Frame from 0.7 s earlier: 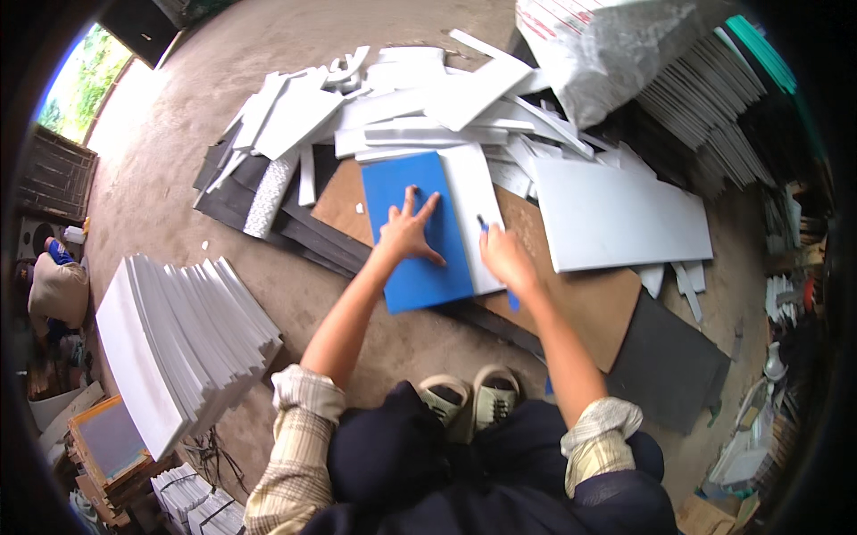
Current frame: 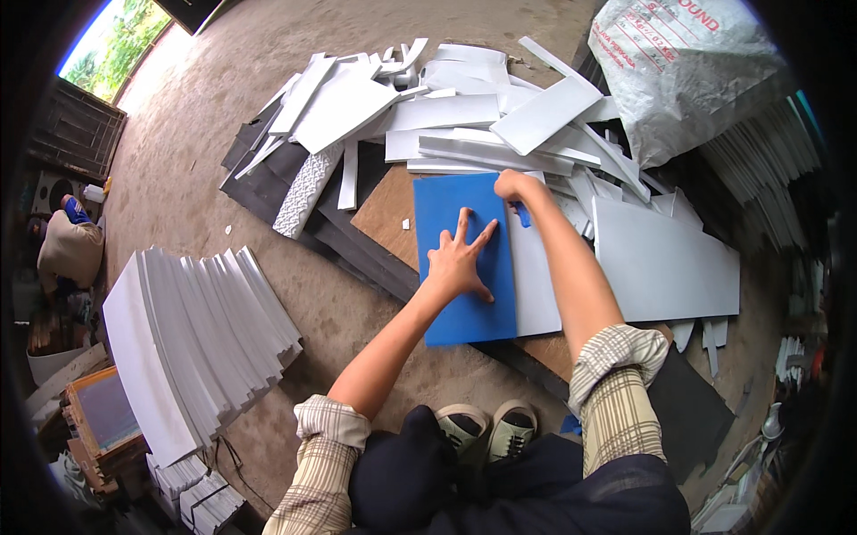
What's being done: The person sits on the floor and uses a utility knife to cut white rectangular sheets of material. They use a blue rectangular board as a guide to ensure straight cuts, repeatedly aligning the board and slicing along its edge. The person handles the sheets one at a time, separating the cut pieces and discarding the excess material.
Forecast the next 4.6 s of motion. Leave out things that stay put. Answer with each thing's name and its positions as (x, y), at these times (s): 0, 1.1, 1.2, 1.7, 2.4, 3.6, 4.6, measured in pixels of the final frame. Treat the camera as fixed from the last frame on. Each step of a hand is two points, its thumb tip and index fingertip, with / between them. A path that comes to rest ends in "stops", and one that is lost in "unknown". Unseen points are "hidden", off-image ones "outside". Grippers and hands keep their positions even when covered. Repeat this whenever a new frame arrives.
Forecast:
blue rectangular guide board: (465, 258) (463, 251) (462, 252) (464, 250) (470, 231) (510, 270) (510, 270)
blue utility knife: (520, 210) (580, 280) (579, 276) (583, 302) (588, 362) (540, 293) (549, 285)
white rectangular foam sheet: hidden hidden hidden hidden (536, 307) (454, 284) (419, 311)
narrow white foam strip: (534, 267) (534, 267) (534, 267) (545, 262) (655, 373) (593, 266) (519, 236)
left hand: (483, 302)/(497, 222) (486, 296)/(493, 222) (489, 297)/(493, 224) (503, 290)/(486, 228) (482, 255)/(419, 195) (438, 208)/(418, 181) (485, 234)/(469, 204)
right hand: (503, 195)/(504, 206) (576, 291)/(590, 282) (572, 288)/(588, 276) (551, 244)/(561, 240) (670, 328)/(663, 304) (555, 284)/(575, 268) (549, 331)/(565, 319)

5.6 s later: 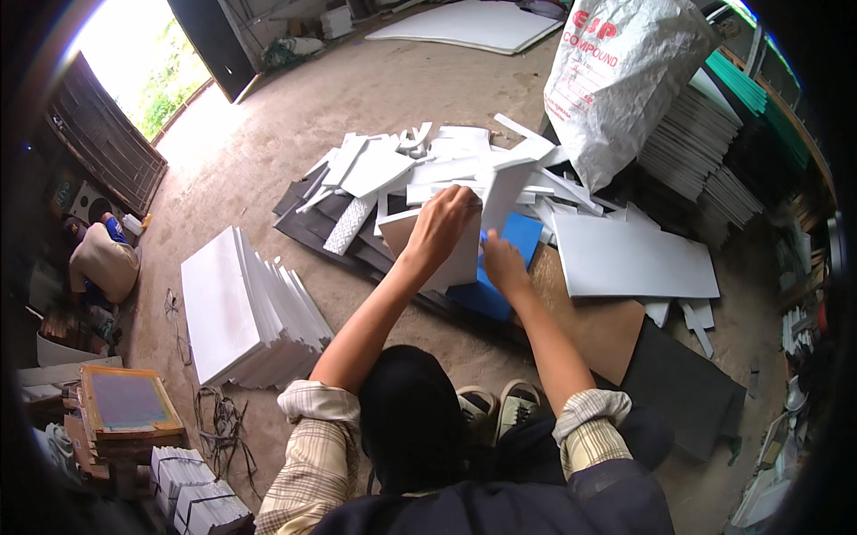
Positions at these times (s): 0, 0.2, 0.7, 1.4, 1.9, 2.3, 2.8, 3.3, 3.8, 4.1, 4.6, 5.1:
blue rectangular guide board: (506, 261) (506, 261) (506, 261) (506, 261) (506, 261) (506, 261) (506, 261) (506, 261) (506, 261) (506, 261) (506, 261) (468, 268)
blue utility knife: (485, 243) (485, 254) (491, 269) (491, 269) (491, 269) (491, 269) (491, 269) (553, 269) (603, 273) (633, 294) (659, 295) (559, 285)
white rectangular foam sheet: (435, 249) (411, 247) (360, 206) (203, 314) (201, 301) (206, 295) stops
narrow white foam strip: (501, 194) (523, 216) (523, 216) (523, 216) (523, 216) (523, 216) (523, 216) (531, 208) (491, 151) (517, 157) stops
large white foam sheet: (635, 259) (635, 259) (635, 259) (635, 259) (635, 259) (635, 259) (635, 259) (635, 259) (635, 259) (635, 259) (613, 269) (588, 284)
left hand: (460, 207)/(455, 199) (436, 197)/(422, 188) (275, 199)/(273, 195) (197, 358)/(180, 362) (210, 344)/(190, 351) (245, 307)/(206, 305) (443, 261)/(433, 249) (500, 240)/(490, 213) (469, 168)/(456, 149) (535, 244)/(531, 233) (544, 274)/(527, 246) (457, 287)/(434, 269)
right hand: (479, 243)/(487, 243) (486, 265)/(495, 266) (449, 239)/(456, 229) (245, 305)/(244, 267) (233, 306)/(245, 274) (305, 265)/(312, 239) (496, 275)/(501, 259) (556, 291)/(560, 276) (594, 293)/(602, 290) (609, 303)/(621, 306) (631, 295)/(640, 299) (545, 312)/(562, 302)

